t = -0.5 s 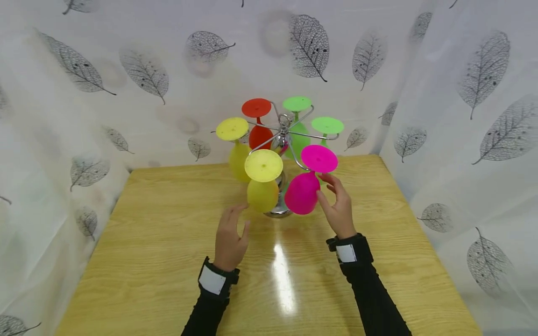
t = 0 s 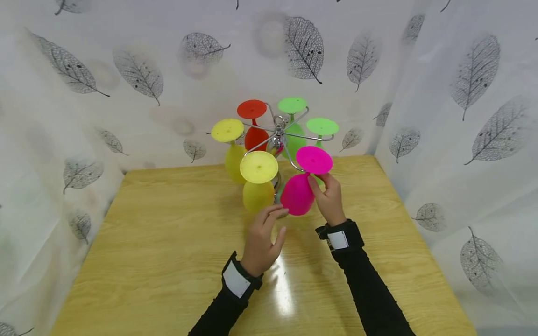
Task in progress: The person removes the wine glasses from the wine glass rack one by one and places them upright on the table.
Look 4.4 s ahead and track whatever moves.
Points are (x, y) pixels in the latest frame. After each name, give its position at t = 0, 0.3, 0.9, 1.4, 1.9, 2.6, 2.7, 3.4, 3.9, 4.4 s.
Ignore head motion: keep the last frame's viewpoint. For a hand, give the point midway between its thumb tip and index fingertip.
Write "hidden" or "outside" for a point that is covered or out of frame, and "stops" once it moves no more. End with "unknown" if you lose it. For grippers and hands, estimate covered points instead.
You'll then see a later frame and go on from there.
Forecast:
pink plastic wine glass: (303, 184) (303, 185) (302, 187) (294, 181) (288, 173) (301, 169) (303, 172) (316, 191) (303, 215) (282, 229)
left hand: (285, 218) (283, 222) (281, 223) (278, 223) (276, 223) (279, 223) (280, 223) (287, 222) (293, 219) (281, 229)
right hand: (309, 173) (306, 173) (305, 176) (296, 170) (290, 161) (302, 156) (305, 158) (317, 181) (304, 208) (282, 220)

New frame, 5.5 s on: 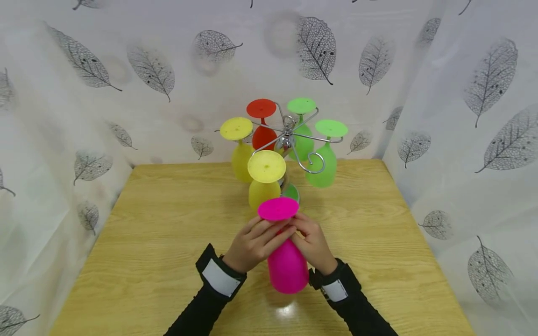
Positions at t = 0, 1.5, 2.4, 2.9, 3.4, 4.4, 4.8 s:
pink plastic wine glass: (284, 253) (219, 247) (210, 203) (215, 187) (218, 187) (219, 182) (220, 179)
left hand: (286, 229) (224, 230) (216, 216) (220, 199) (223, 198) (223, 194) (224, 191)
right hand: (282, 226) (249, 250) (270, 248) (271, 247) (274, 247) (275, 251) (277, 251)

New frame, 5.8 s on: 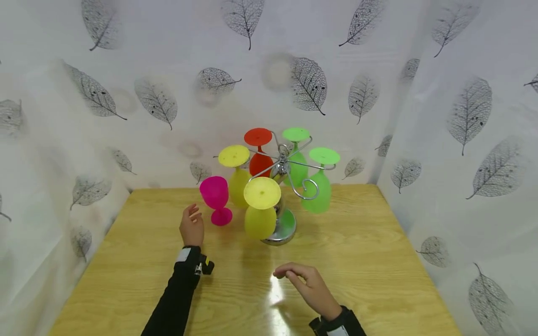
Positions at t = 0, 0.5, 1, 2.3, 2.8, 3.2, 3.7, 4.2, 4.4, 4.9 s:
green plastic wine glass: (319, 183) (319, 183) (319, 183) (316, 184) (325, 187) (324, 191) (318, 192) (305, 184) (301, 181) (295, 179)
left hand: (197, 210) (269, 247) (283, 243) (273, 258) (276, 259) (275, 260) (274, 262) (271, 261) stops
right hand: (280, 272) (290, 257) (300, 241) (318, 171) (327, 172) (326, 175) (320, 177) (307, 172) (302, 168) (298, 165)

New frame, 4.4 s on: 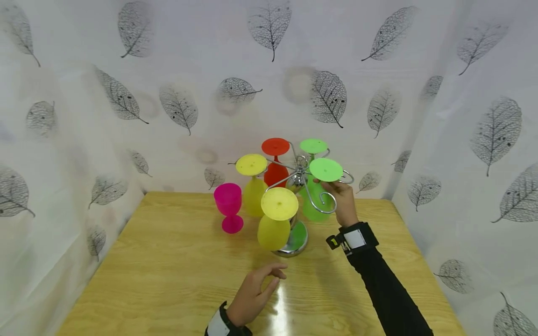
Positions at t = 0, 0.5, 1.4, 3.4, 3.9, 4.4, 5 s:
green plastic wine glass: (319, 192) (313, 190) (324, 187) hidden (291, 274) (280, 277) (251, 268)
left hand: (285, 273) (282, 273) (283, 275) (286, 269) (289, 268) (287, 271) (250, 264)
right hand: (319, 179) (315, 176) (328, 172) unknown

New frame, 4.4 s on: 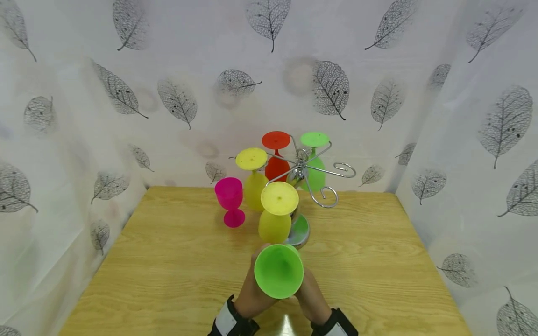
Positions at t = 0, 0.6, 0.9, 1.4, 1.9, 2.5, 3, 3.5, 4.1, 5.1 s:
green plastic wine glass: (280, 273) (251, 264) (230, 245) (226, 230) (225, 226) stops
yellow plastic wine glass: (277, 216) (277, 216) (277, 216) (277, 216) (277, 216) (277, 216) (277, 216) (277, 216) (273, 215) (269, 205)
left hand: (287, 266) (250, 260) (230, 239) (226, 225) (224, 221) (215, 227) (247, 237) (286, 266) (276, 272) (273, 272)

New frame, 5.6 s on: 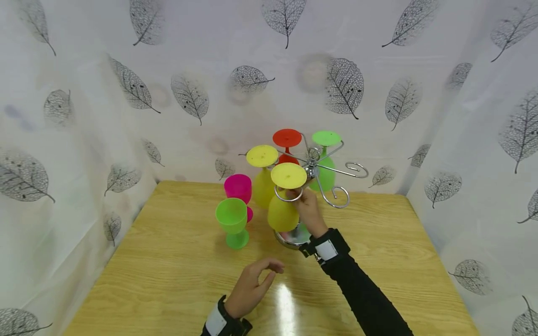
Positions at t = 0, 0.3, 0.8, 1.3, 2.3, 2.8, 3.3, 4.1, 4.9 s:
yellow plastic wine glass: (285, 201) (292, 203) (303, 208) (308, 217) (298, 255) (292, 277) (298, 281) (280, 252) (294, 253)
left hand: (281, 271) (280, 271) (282, 272) (282, 272) (277, 262) (291, 264) (296, 261) (282, 260) (288, 255)
right hand: (285, 191) (293, 194) (307, 197) (309, 205) (298, 246) (292, 252) (291, 255) (288, 265) (294, 248)

